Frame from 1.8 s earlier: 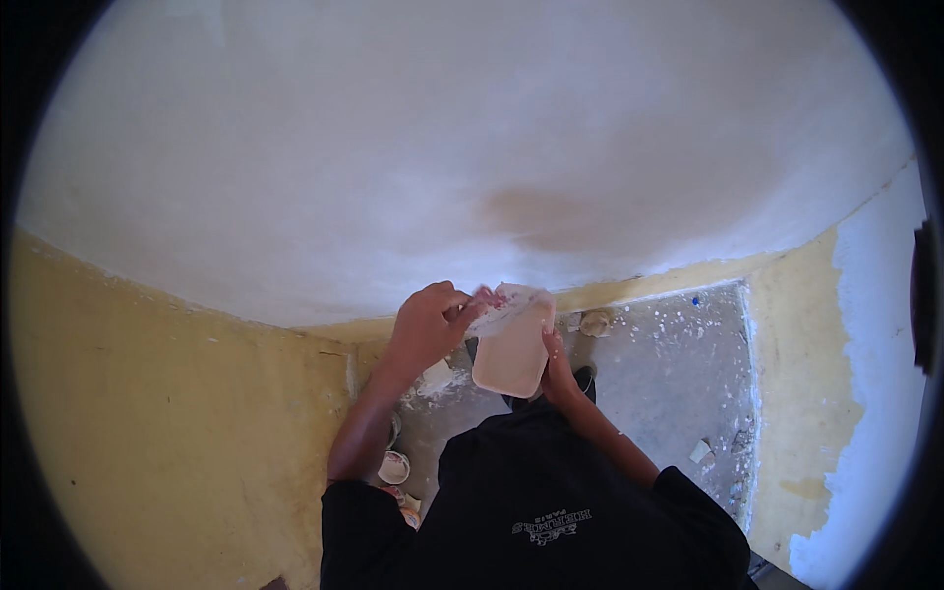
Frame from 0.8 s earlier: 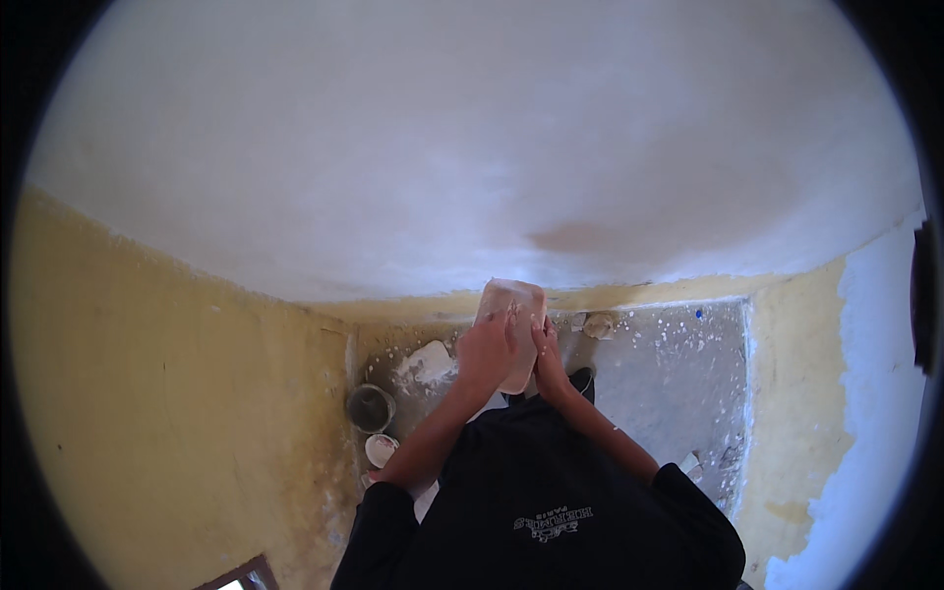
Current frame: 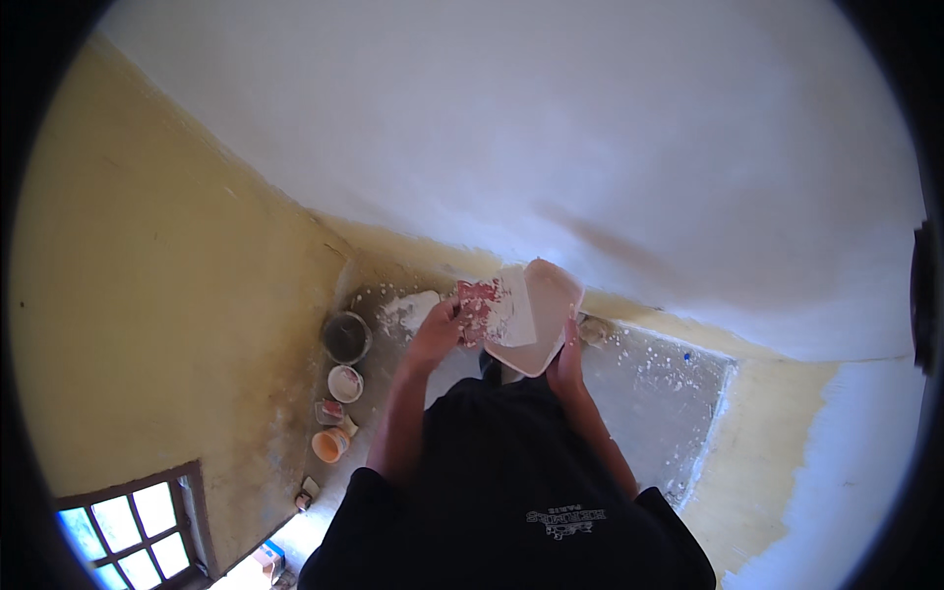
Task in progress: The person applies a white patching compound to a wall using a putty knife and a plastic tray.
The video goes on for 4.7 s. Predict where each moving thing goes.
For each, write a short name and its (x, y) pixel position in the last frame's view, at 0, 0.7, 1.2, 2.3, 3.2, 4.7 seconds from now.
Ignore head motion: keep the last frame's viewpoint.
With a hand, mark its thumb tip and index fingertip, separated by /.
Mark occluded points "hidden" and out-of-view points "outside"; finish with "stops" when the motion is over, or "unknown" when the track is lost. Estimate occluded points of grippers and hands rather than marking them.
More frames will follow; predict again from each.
red putty knife: (493, 310) (437, 235) (450, 258) (486, 253) (421, 235) (427, 217)
pink plastic tray of compound: (540, 319) (557, 332) (565, 339) (570, 342) (568, 337) (575, 342)
left hand: (476, 304)/(485, 305) (438, 241)/(443, 240) (450, 260)/(446, 253) (480, 260)/(471, 248) (431, 239)/(426, 232) (443, 225)/(436, 222)
right hand: (572, 315)/(556, 302) (590, 332)/(581, 318) (599, 338)/(584, 325) (604, 338)/(587, 326) stops

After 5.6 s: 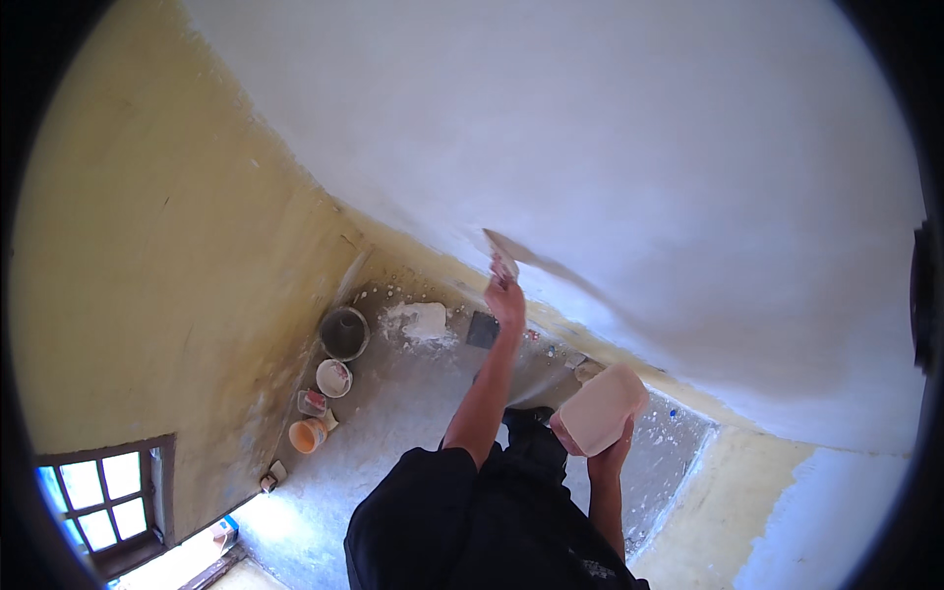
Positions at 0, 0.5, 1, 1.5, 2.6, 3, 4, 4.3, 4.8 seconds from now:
red putty knife: (501, 258) (442, 256) (466, 289) (468, 272) (557, 347) (560, 353) (473, 319) (510, 318) (515, 312)
pink plastic tray of compound: (599, 410) (600, 413) (597, 404) (580, 390) (568, 372) (562, 379) (490, 342) (516, 331) (512, 331)
left hand: (499, 270)/(502, 267) (450, 263)/(443, 256) (462, 292)/(458, 282) (462, 284)/(462, 274) (556, 376)/(550, 369) (559, 384)/(556, 370) (481, 344)/(485, 325) (513, 333)/(506, 331) (511, 331)/(504, 324)
right hand: (632, 414)/(617, 396) (633, 416)/(618, 399) (631, 409)/(616, 392) (611, 395)/(598, 380) (589, 380)/(581, 360) (585, 381)/(579, 357) (513, 346)/(511, 327) (536, 334)/(533, 318) (533, 336)/(527, 319)

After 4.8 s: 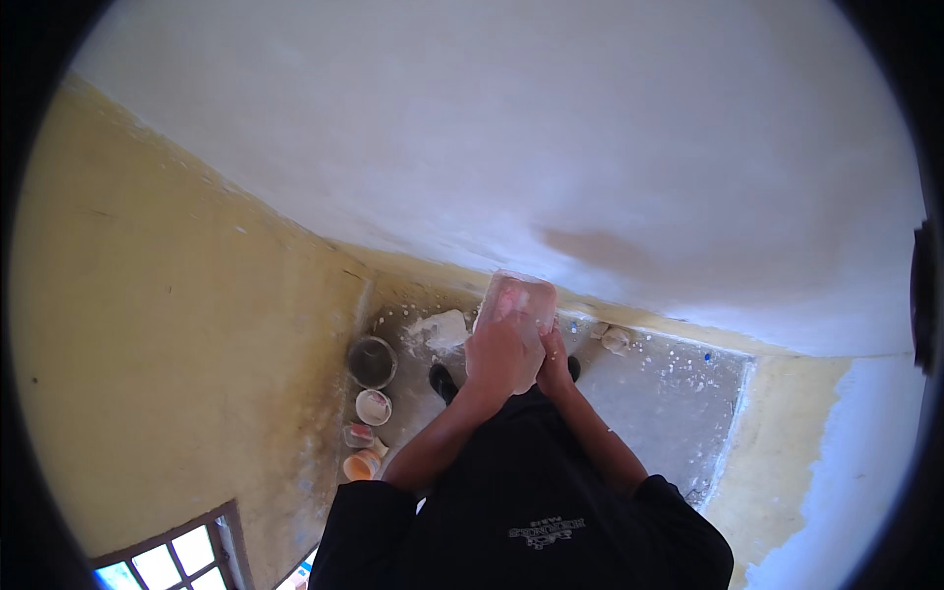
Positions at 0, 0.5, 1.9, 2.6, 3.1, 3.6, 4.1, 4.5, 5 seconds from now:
red putty knife: (518, 311) (492, 313) (467, 250) (478, 262) (460, 254) (447, 271) (440, 268) (499, 269) (467, 266)
pink plastic tray of compound: (522, 327) (523, 335) (581, 349) (588, 362) stops
left hand: (518, 331)/(510, 325) (497, 338)/(493, 332) (486, 254)/(478, 251) (477, 275)/(469, 266) (483, 266)/(475, 259) (442, 275)/(441, 274) (446, 274)/(442, 265) (501, 287)/(493, 275) (469, 274)/(467, 265)
right hand: (542, 328)/(535, 312) (542, 337)/(520, 330) (599, 358)/(589, 346) (605, 368)/(591, 356) stops

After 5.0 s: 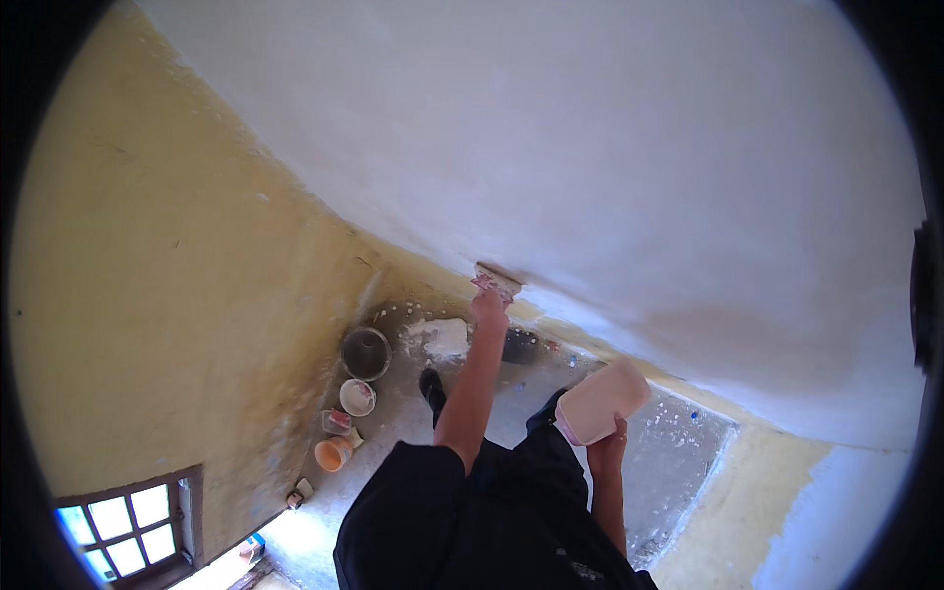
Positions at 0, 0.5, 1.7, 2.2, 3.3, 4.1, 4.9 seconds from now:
red putty knife: (496, 282) (432, 248) (450, 261) (523, 357) (515, 383) (428, 246) (447, 255)
pink plastic tray of compound: (602, 403) (598, 394) (584, 378) (543, 377) (548, 386) (580, 388) (587, 390)
left hand: (496, 291)/(496, 281) (449, 265)/(441, 256) (442, 281)/(444, 267) (520, 385)/(517, 374) (494, 386)/(508, 377) (436, 258)/(427, 246) (440, 254)/(438, 245)
right hand: (620, 414)/(609, 398) (618, 406)/(605, 389) (602, 391)/(592, 375) (561, 386)/(557, 367) (575, 390)/(557, 376) (608, 394)/(589, 378) (618, 398)/(599, 381)

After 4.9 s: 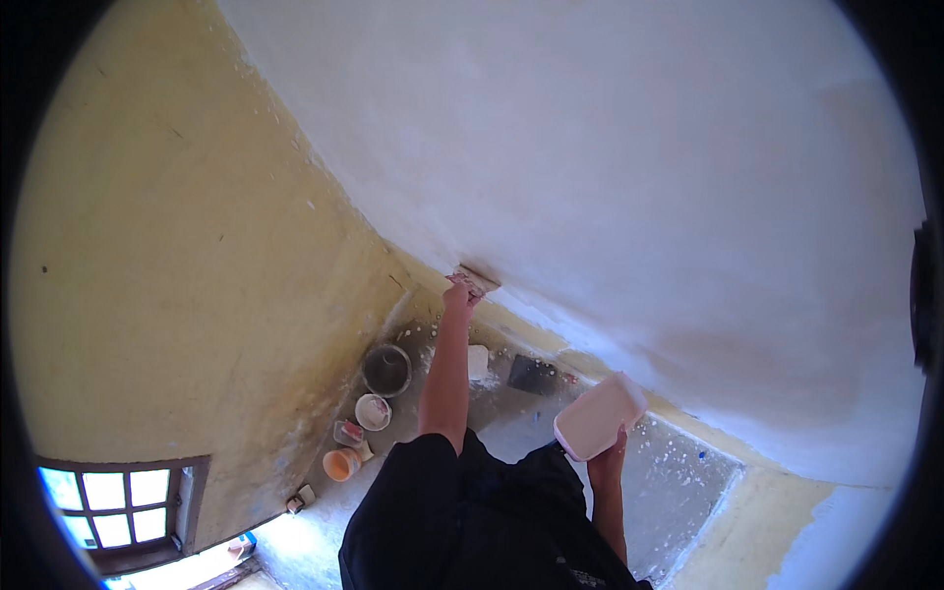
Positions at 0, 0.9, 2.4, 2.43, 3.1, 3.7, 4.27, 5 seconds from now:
red putty knife: (474, 282) (443, 267) (492, 279) (500, 275) (493, 295) (501, 277) (544, 296) (522, 294)
pink plastic tray of compound: (599, 416) (606, 427) (613, 431) (613, 432) (613, 430) (610, 425) (618, 443) (616, 435)
left hand: (468, 280)/(465, 271) (467, 285)/(459, 275) (516, 302)/(501, 284) (521, 298)/(505, 281) (494, 295)/(495, 292) (493, 299)/(495, 282) (563, 313)/(548, 295) (517, 298)/(520, 295)
right hand: (627, 424)/(610, 408) (632, 439)/(617, 422) (637, 441)/(623, 423) (637, 442)/(622, 424) (640, 442)/(625, 424) (635, 435)/(621, 418) (642, 452)/(627, 435) (637, 445)/(622, 428)

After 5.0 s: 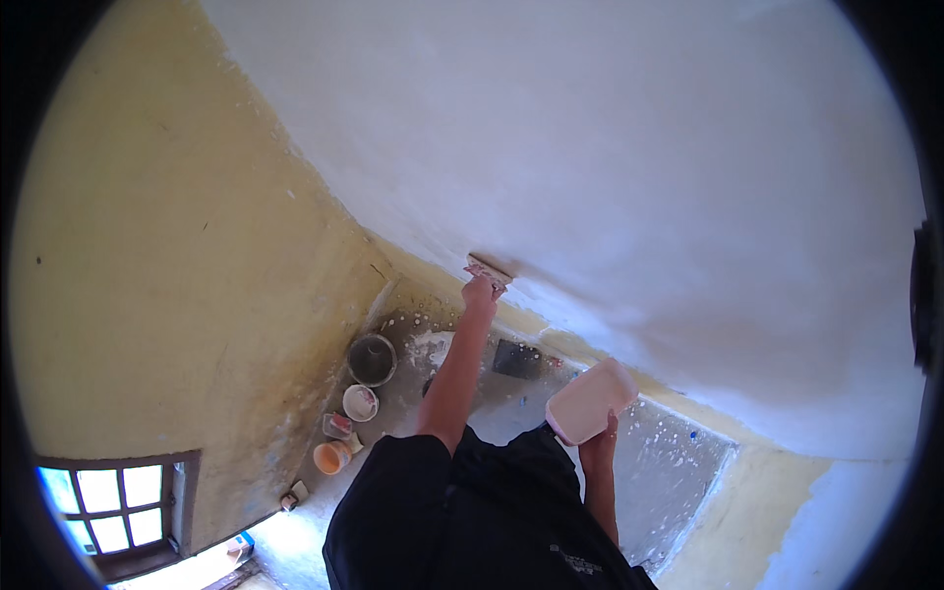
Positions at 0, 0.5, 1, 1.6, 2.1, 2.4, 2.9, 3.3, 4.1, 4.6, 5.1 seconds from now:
red putty knife: (488, 271) (454, 256) (452, 265) (446, 276) (485, 277) (509, 344) (511, 342) (517, 350) (512, 337) (521, 339) (530, 343)
pink plastic tray of compound: (592, 401) (588, 393) (586, 413) (583, 400) (563, 374) (548, 364) (529, 368) (527, 370) (527, 371) (533, 362) (533, 362)
left hand: (483, 275)/(486, 272) (448, 276)/(447, 260) (466, 279)/(464, 277) (450, 278)/(446, 271) (478, 293)/(482, 293) (502, 350)/(496, 348) (509, 361)/(505, 353) (511, 368)/(506, 363) (511, 360)/(509, 352) (517, 368)/(516, 355) (525, 364)/(524, 357)
right hand: (613, 410)/(598, 395) (613, 401)/(598, 386) (613, 419)/(598, 406) (608, 407)/(592, 394) (587, 381)/(572, 369) (566, 370)/(557, 358) (547, 373)/(539, 359) (545, 374)/(536, 361) (545, 371)/(536, 357) (554, 367)/(546, 351) (553, 367)/(543, 350)

